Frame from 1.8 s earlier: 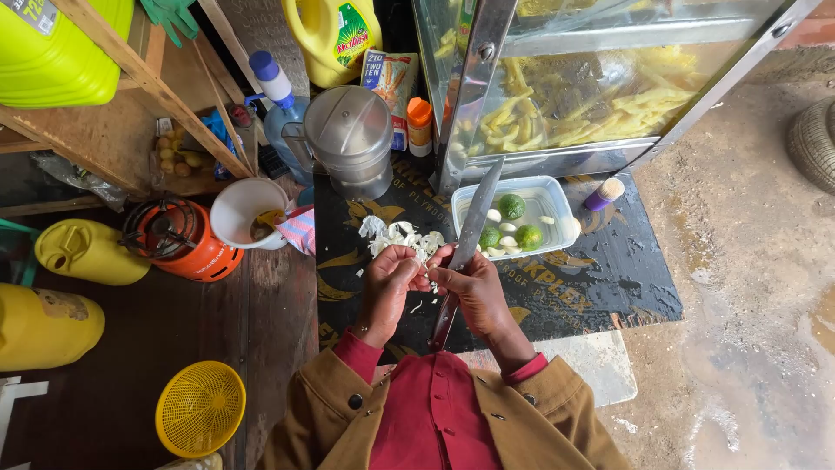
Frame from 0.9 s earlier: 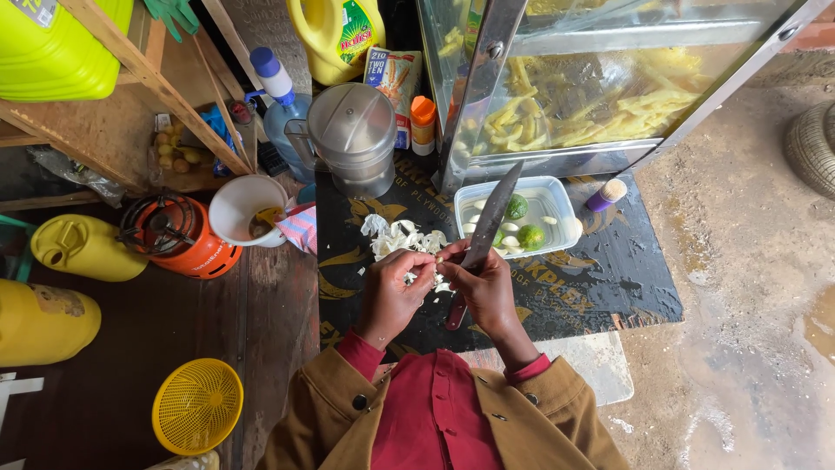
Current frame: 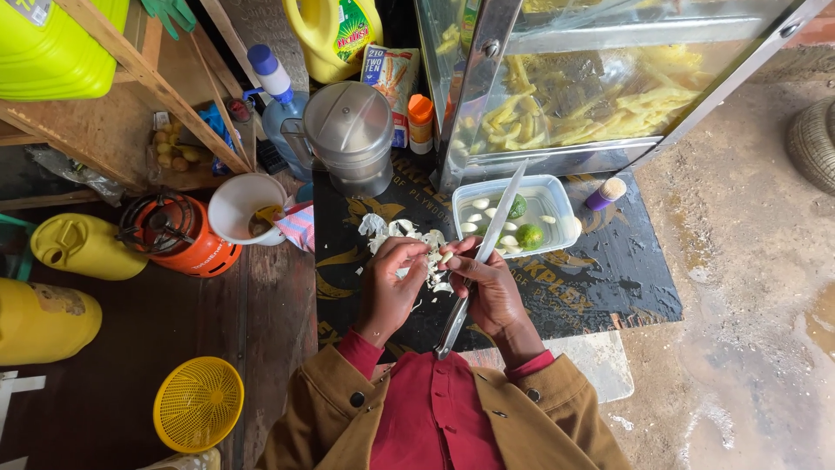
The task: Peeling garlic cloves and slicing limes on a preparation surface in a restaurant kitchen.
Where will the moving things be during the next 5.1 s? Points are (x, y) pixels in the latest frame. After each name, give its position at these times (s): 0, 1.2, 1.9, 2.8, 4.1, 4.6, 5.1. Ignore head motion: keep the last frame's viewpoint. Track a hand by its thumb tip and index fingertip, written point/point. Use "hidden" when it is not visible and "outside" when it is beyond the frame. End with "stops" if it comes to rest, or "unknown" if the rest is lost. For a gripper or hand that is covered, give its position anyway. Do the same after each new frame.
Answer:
large kitchen knife: (481, 256) (484, 270) (559, 237) (470, 258) (504, 255) stops
garlic clove: (446, 258) (459, 259) (516, 229) hidden hidden hidden hidden
pile of white garlic peels: (403, 238) (403, 238) (403, 238) (403, 238) (416, 255) (417, 252) (405, 242)
left hand: (423, 259)/(429, 250) (418, 260)/(434, 236) (430, 252)/(428, 236) (426, 250)/(432, 239) (402, 266)/(406, 234) (400, 260)/(406, 231) (428, 275)/(435, 271)
right hand: (447, 261)/(461, 248) (460, 257)/(473, 255) (519, 222)/(523, 228) (449, 269)/(445, 243) (504, 270)/(504, 263) stops

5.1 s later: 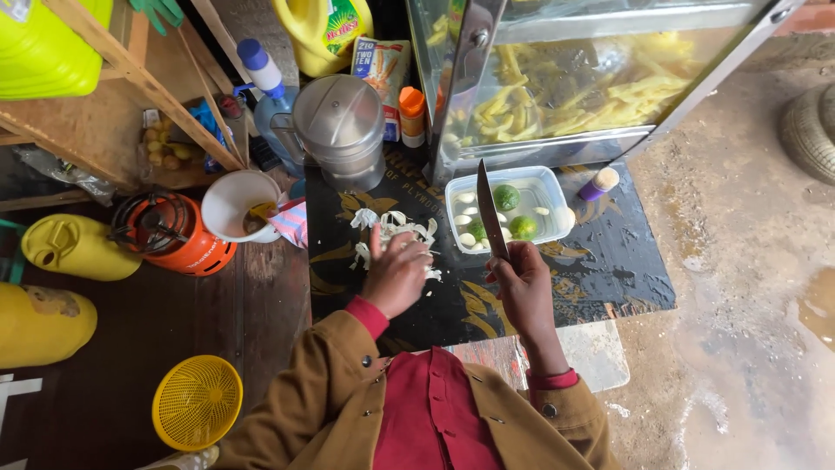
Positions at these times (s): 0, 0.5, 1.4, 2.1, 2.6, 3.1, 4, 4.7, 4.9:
large kitchen knife: (500, 248) (469, 270) (458, 272) (461, 270) (592, 216) (575, 215) (456, 269) (438, 273) (433, 274)
small pale onion: (566, 218) (566, 218) (566, 218) (566, 218) (566, 218) (518, 235) (428, 268) (412, 272) (410, 272)
pile of white garlic peels: (398, 236) (404, 248) (407, 257) (407, 252) (403, 248) (363, 254) stops
left hand: (422, 269)/(429, 265) (389, 249)/(363, 219) (383, 256)/(384, 251) (384, 255)/(389, 249) (395, 247)/(392, 248) (398, 248)/(396, 251) (438, 284)/(433, 244) (420, 281)/(427, 270) (421, 277)/(427, 272)
right hand: (496, 262)/(497, 254) (471, 289)/(472, 290) (468, 291)/(465, 284) (467, 285)/(465, 277) (575, 232)/(580, 222) (552, 230)/(574, 216) (447, 264)/(447, 275) (425, 275)/(427, 289) (427, 274)/(424, 293)

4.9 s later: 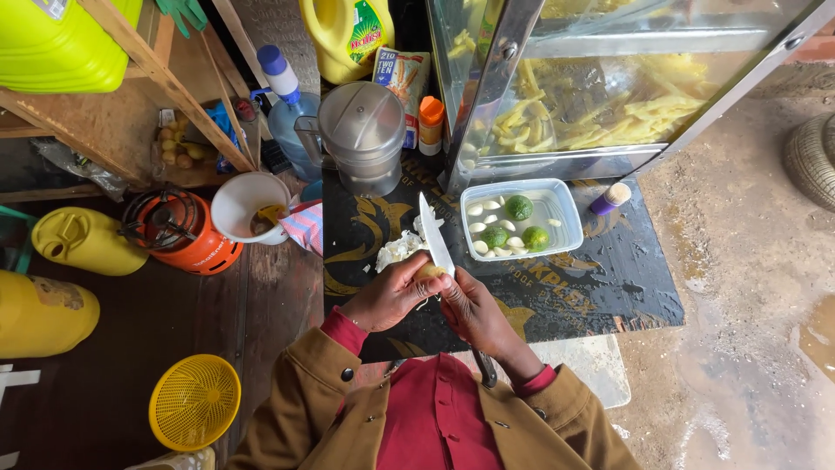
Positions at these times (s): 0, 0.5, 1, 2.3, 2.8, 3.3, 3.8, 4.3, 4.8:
large kitchen knife: (450, 278) (450, 272) (454, 261) (467, 256) (466, 257) (466, 256) (468, 255) (474, 256) (487, 255)
small pale onion: (428, 274) (430, 269) (425, 261) (443, 254) (442, 258) (440, 258) (445, 257) (445, 262) (453, 252)
left hand: (437, 281)/(443, 276) (436, 262)/(444, 265) (428, 254)/(423, 247) (434, 257)/(431, 248) (428, 258)/(432, 252) (423, 255)/(431, 248) (432, 258)/(430, 262) (426, 254)/(425, 263) (423, 256)/(426, 249)
right hand: (444, 277)/(439, 297) (446, 263)/(445, 292) (447, 264)/(449, 279) (439, 266)/(447, 265) (435, 272)/(444, 260) (437, 271)/(445, 258) (439, 268)/(448, 246) (436, 275)/(449, 250) (456, 257)/(455, 237)

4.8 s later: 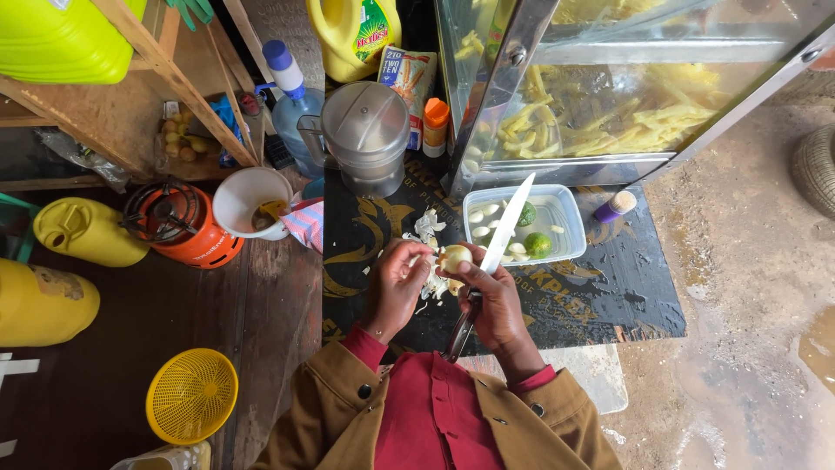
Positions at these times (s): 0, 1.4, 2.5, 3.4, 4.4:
small pale onion: (455, 258) (448, 264) (452, 266) (450, 265) (441, 271)
left hand: (425, 261)/(428, 254) (433, 267)/(431, 264) (430, 266)/(432, 260) (451, 271)/(445, 259) (430, 274)/(435, 265)
right hand: (459, 264)/(458, 244) (445, 271)/(453, 257) (457, 271)/(455, 252) (456, 261)/(455, 260) (449, 265)/(445, 259)

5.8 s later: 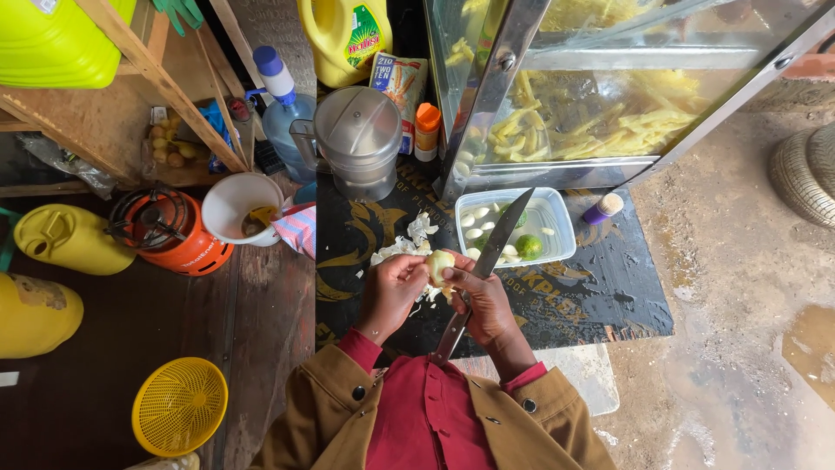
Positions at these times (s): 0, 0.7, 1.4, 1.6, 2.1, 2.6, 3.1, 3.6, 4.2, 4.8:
left hand: (426, 271)/(429, 264) (416, 269)/(424, 265) (413, 264)/(412, 269) (418, 269)/(420, 268) (408, 264)/(412, 251) (426, 260)/(433, 249) (432, 261)/(434, 245) (433, 262)/(435, 256) (443, 271)/(440, 264) (435, 270)/(440, 261)
right hand: (444, 274)/(445, 256) (435, 277)/(441, 257) (425, 271)/(433, 258) (435, 269)/(436, 262) (463, 263)/(454, 252) (449, 273)/(452, 252) (442, 274)/(452, 251) (431, 286)/(451, 260) (436, 281)/(450, 258) (436, 280)/(452, 259)

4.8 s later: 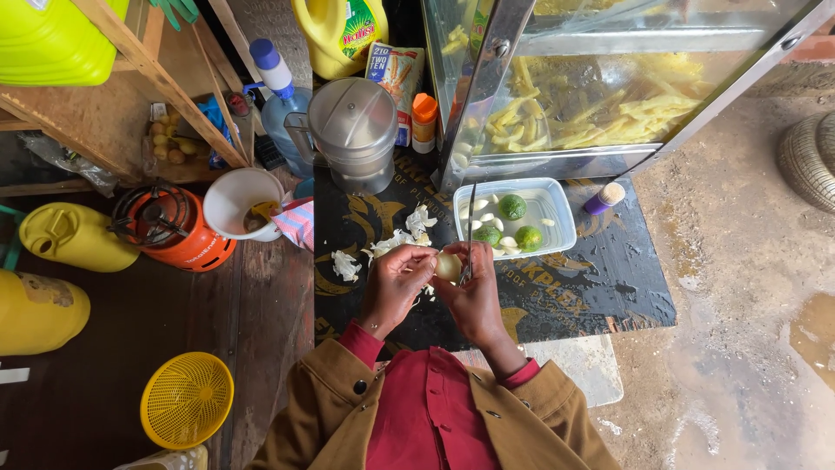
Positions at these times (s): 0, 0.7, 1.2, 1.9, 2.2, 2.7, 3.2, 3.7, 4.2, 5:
large kitchen knife: (468, 261) (468, 262) (466, 263) (472, 260) (480, 258) (480, 259) (481, 259) (478, 257) (485, 266) (460, 270)
small pale onion: (447, 266) (444, 267) (444, 268) (445, 257) (447, 258) (450, 258) (450, 249) (446, 254) (462, 252) (423, 256)
left hand: (433, 263)/(438, 255) (429, 261)/(433, 256) (427, 261)/(432, 258) (424, 253)/(425, 253) (418, 251)/(417, 250) (404, 256)/(409, 253) (439, 262)/(434, 243) (428, 253)/(428, 248) (406, 257)/(416, 251) (422, 257)/(431, 244)
right hand: (433, 274)/(449, 252) (429, 275)/(446, 253) (427, 275)/(446, 252) (425, 273)/(448, 247) (449, 270)/(452, 242) (447, 270)/(445, 242) (452, 261)/(454, 236) (446, 264)/(451, 241) (479, 246)/(445, 244) (442, 257)/(448, 268)

